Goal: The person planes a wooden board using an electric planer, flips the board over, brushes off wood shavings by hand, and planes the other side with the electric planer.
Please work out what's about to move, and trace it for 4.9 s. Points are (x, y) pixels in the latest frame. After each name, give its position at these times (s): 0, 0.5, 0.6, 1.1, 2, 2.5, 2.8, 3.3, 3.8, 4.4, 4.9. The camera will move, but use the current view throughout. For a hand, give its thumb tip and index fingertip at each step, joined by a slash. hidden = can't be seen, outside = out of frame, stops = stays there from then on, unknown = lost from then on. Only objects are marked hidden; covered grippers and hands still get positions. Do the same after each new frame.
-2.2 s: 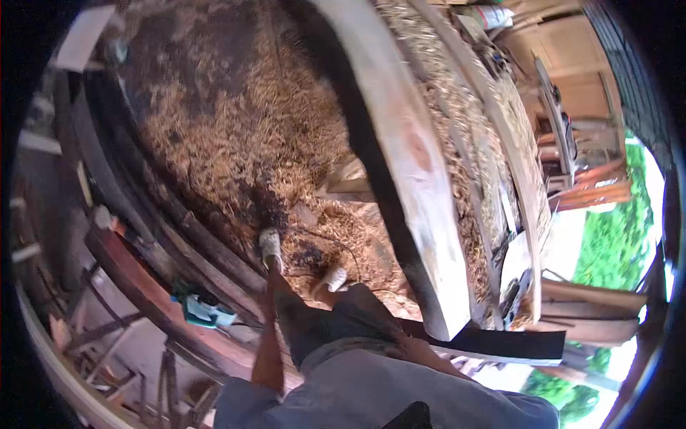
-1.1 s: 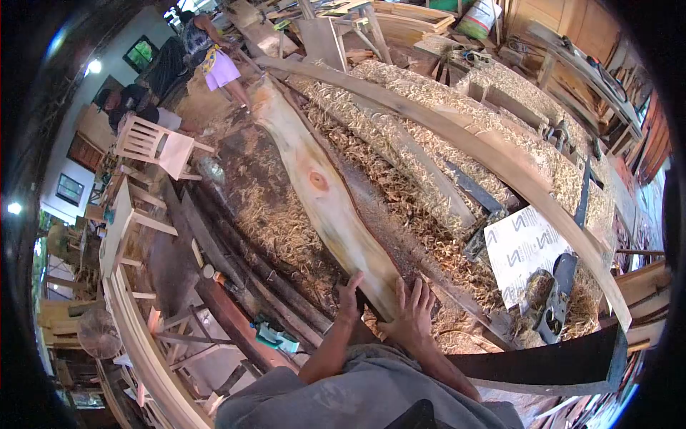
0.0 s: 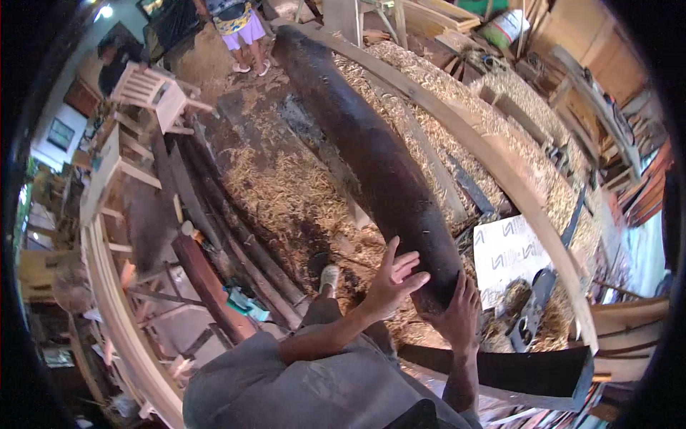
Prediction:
long wooden slab with one pale and one dark face: (367, 150) (366, 135) (361, 132) (350, 148) (365, 164) (339, 152) (326, 169) (343, 179) (332, 154) (339, 158) (338, 130)
left hand: (419, 273)/(389, 238) (401, 286)/(390, 277) (399, 284)/(394, 283) (369, 297)/(366, 292) (391, 269)/(373, 253) (357, 278)/(351, 263) (326, 283)/(323, 266) (362, 298)/(355, 285) (365, 296)/(350, 280) (355, 262)/(344, 246) (315, 336)/(324, 342)
right hand: (425, 312)/(464, 269) (430, 312)/(461, 259) (425, 317)/(459, 261) (392, 337)/(429, 283) (426, 330)/(429, 313) (401, 329)/(400, 314) (366, 336)/(362, 323) (407, 347)/(399, 330) (432, 343)/(428, 333) (425, 312)/(419, 299) (382, 347)/(385, 343)

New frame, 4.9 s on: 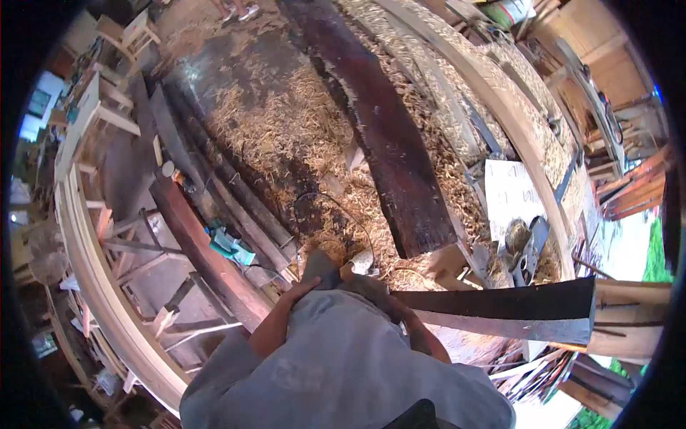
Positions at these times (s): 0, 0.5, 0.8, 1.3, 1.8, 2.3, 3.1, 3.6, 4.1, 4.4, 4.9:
green electric planer: (230, 247) (230, 247) (230, 247) (228, 240) (259, 229) (281, 101) outside outside outside outside outside
left hand: (319, 271)/(324, 279) (303, 284)/(292, 275) (289, 295)/(281, 309) (304, 305)/(292, 326) (304, 305)/(282, 316) (309, 211)/(301, 184) (280, 91)/(285, 85) (250, 46)/(251, 46) outside outside outside
right hand: (383, 285)/(384, 282) (301, 251)/(311, 231) (317, 239)/(327, 228) (213, 255)/(219, 247) (243, 235)/(247, 231) (266, 93)/(270, 91) outside outside outside outside outside

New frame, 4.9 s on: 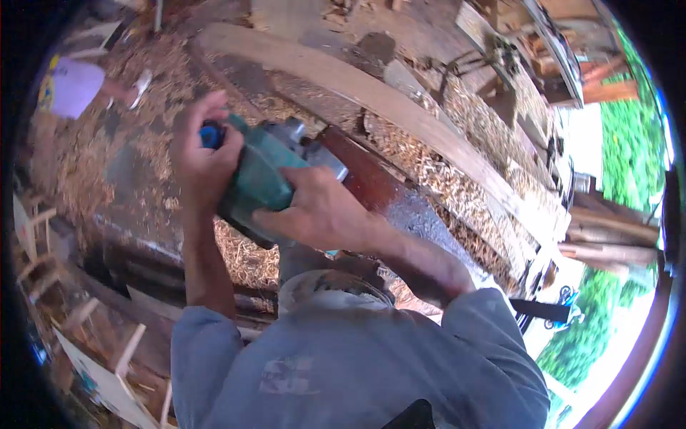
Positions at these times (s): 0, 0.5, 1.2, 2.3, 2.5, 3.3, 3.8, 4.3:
green electric planer: (268, 177) (395, 259) (297, 188) (326, 208) (286, 169) (313, 186) (274, 209) (375, 244)
left hand: (237, 127)/(232, 100) (404, 250)/(416, 234) (261, 151)/(263, 126) (312, 167)/(309, 163) (216, 93)/(221, 105) (295, 172)/(296, 178) (249, 226)/(253, 232) (389, 224)/(379, 229)
right hand: (276, 219)/(283, 194) (414, 303)/(423, 291) (303, 237)/(311, 218) (338, 265)/(346, 251) (276, 218)/(282, 208) (374, 197)/(374, 178) (337, 236)/(336, 214) (420, 277)/(434, 268)

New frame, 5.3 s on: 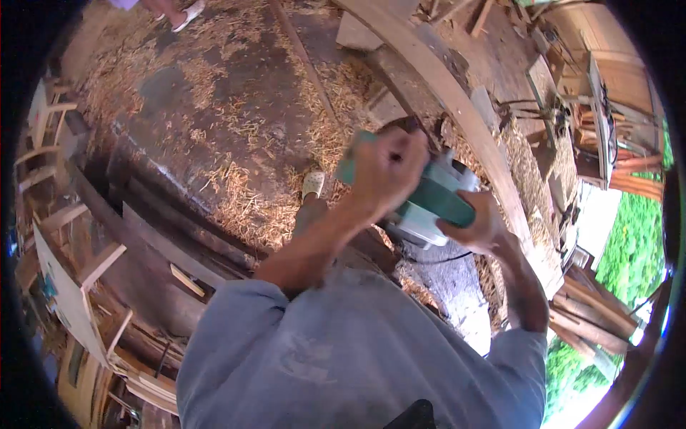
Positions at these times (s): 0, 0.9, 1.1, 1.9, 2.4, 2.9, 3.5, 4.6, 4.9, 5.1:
green electric planer: (420, 193) (377, 197) (420, 237) (416, 240) (385, 205) (459, 309) (447, 270) (442, 282) (409, 211) (383, 168)
left hand: (423, 134)/(416, 147) (346, 205)/(348, 215) (420, 223)/(414, 230) (432, 164)/(415, 172) (386, 110)/(376, 114) (483, 302)/(476, 298) (458, 239)/(456, 231) (462, 255)/(461, 250) (414, 131)/(408, 128) (373, 66)/(367, 68)
right hand: (442, 221)/(450, 210) (420, 249)/(420, 228) (443, 276)/(451, 265) (408, 261)/(415, 245) (379, 220)/(391, 202) (456, 332)/(460, 325) (435, 300)/(439, 283) (436, 316)/(443, 304) (396, 240)/(403, 217) (362, 188)/(374, 172)

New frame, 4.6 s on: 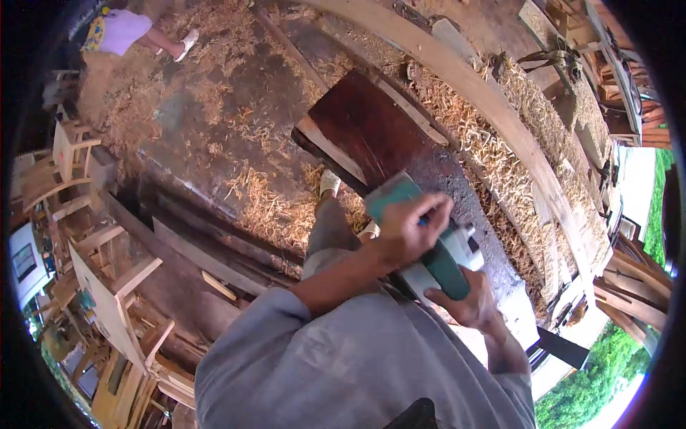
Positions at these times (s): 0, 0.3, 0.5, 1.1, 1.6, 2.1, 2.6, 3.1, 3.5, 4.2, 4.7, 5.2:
green electric planer: (429, 245) (339, 147) (303, 110) (457, 269) (347, 151) (368, 173) (434, 246) (334, 131) (351, 138) (446, 252) (346, 133) (471, 274)
left hand: (447, 204)/(445, 197) (319, 61)/(321, 63) (265, 24)/(267, 29) (478, 235)/(473, 229) (317, 61)/(320, 74) (329, 76)/(327, 96) (446, 190)/(439, 194) (291, 49)/(295, 69) (297, 48)/(298, 71) (448, 193)/(443, 201) (279, 35)/(280, 60) (474, 219)/(466, 228)
right hand: (427, 292)/(442, 277) (322, 180)/(343, 159) (269, 129)/(296, 116) (454, 308)/(464, 295) (323, 188)/(350, 166) (338, 206)/(360, 187) (429, 291)/(441, 270) (302, 170)/(332, 158) (310, 175)/(341, 166) (433, 290)/(446, 272) (302, 156)/(316, 154) (450, 305)/(459, 288)

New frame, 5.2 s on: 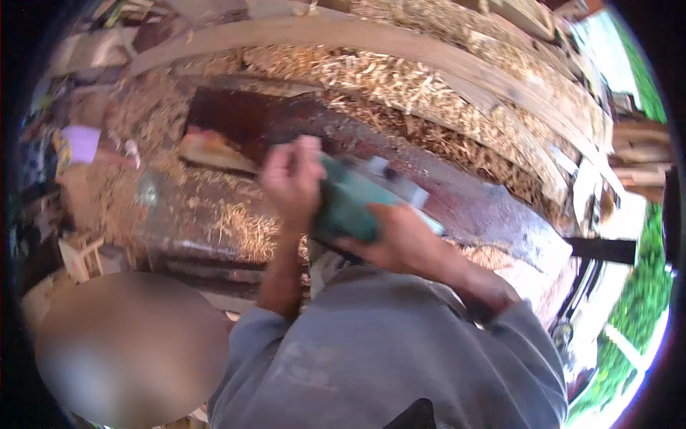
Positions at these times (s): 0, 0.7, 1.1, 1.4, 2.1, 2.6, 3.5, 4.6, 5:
green electric planer: (356, 198) (329, 206) (191, 141) (209, 153) (520, 267) (451, 235) (548, 272) (415, 210) (544, 267)
left hand: (308, 138)/(313, 152) (304, 151)/(306, 162) (135, 118)/(143, 124) (142, 125)/(151, 138) (539, 252)/(534, 250) (393, 178)/(393, 184) (561, 259)/(558, 256) (363, 156)/(360, 142) (538, 235)/(534, 239)
right hand: (344, 245)/(364, 222) (343, 252)/(362, 229) (155, 184)/(170, 174) (173, 193)/(184, 181) (525, 293)/(531, 284) (444, 273)/(445, 260) (548, 296)/(550, 288) (409, 234)/(405, 225) (537, 291)/(537, 278)

